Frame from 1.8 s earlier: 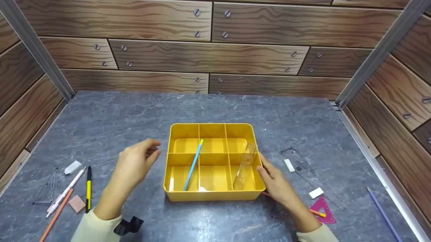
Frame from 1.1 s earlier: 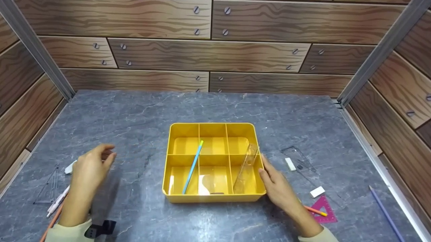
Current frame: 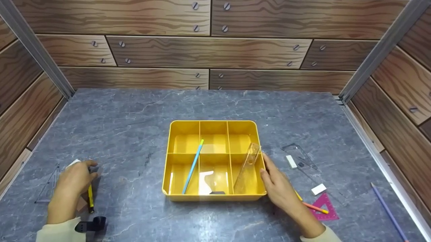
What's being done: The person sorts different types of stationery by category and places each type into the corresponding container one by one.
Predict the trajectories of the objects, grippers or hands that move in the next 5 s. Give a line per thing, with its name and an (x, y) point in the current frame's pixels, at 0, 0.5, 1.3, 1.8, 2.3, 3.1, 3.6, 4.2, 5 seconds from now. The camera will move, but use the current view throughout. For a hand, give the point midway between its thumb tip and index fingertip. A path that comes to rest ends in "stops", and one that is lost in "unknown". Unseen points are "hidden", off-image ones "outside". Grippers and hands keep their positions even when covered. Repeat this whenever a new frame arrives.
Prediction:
pale pink pen: (64, 194) (64, 194) (79, 174) (79, 174) (79, 168) (99, 154) (116, 154) (154, 140) (173, 135)
left hand: (107, 170) (94, 169) (92, 176) (88, 178) (88, 170) (110, 156) (127, 156) (163, 143) (191, 145)

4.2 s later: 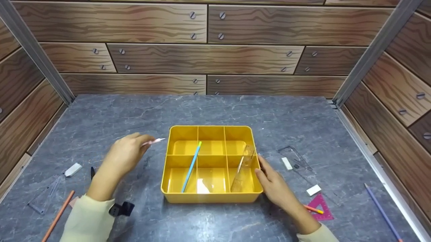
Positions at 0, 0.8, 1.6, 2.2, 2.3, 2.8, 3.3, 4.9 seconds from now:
pale pink pen: (152, 142) (171, 138) (178, 142) (183, 144) stops
left hand: (162, 146) (189, 148) (189, 155) (185, 139) (185, 138) (175, 142) (157, 152) (105, 179)

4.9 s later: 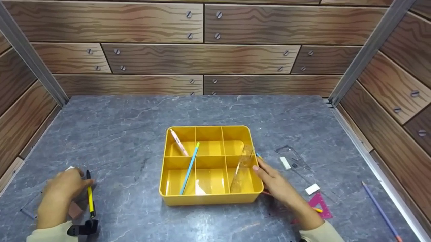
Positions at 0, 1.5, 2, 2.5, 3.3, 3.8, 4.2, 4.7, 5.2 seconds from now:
yellow and black pen: (90, 194) hidden (108, 166) (119, 162) (146, 146) (162, 141) (169, 140) (180, 145) (184, 151)

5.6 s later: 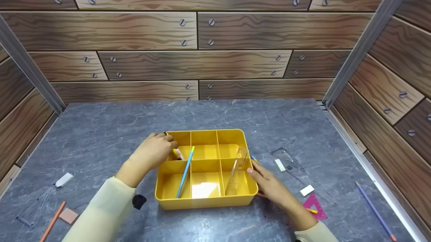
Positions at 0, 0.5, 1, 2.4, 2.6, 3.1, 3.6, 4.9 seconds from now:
narrow white eraser: (279, 165) (279, 165) (279, 165) (279, 165) (279, 165) (279, 165) (279, 164) (280, 155)
left hand: (180, 151) (174, 152) (166, 152) (173, 160) stops
right hand: (253, 166) (253, 166) (253, 166) (266, 158) (273, 155) (284, 158) (286, 164) (288, 160)

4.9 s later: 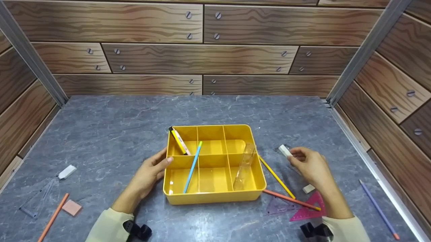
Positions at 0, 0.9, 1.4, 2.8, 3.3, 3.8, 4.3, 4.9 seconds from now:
narrow white eraser: (285, 151) (252, 148) (229, 166) (212, 189) stops
right hand: (293, 157) (260, 154) (239, 170) (218, 190) (221, 192) (221, 190) (219, 186) (223, 173)

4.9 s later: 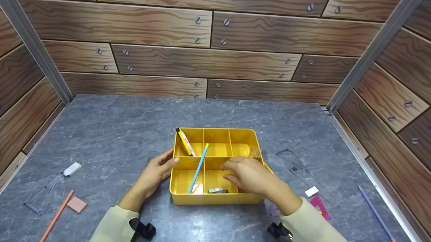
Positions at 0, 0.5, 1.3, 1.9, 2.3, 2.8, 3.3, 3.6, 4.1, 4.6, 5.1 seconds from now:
yellow pencil with blue end: (268, 168) (268, 168) (268, 168) (268, 168) (268, 168) (268, 168) (277, 175) (277, 174) (282, 170) (284, 162) (289, 152)
right hand: (228, 175) (244, 170) (269, 162) (280, 163) (281, 165) (279, 174) (277, 177) (278, 178) (282, 173) (284, 164) (291, 153)

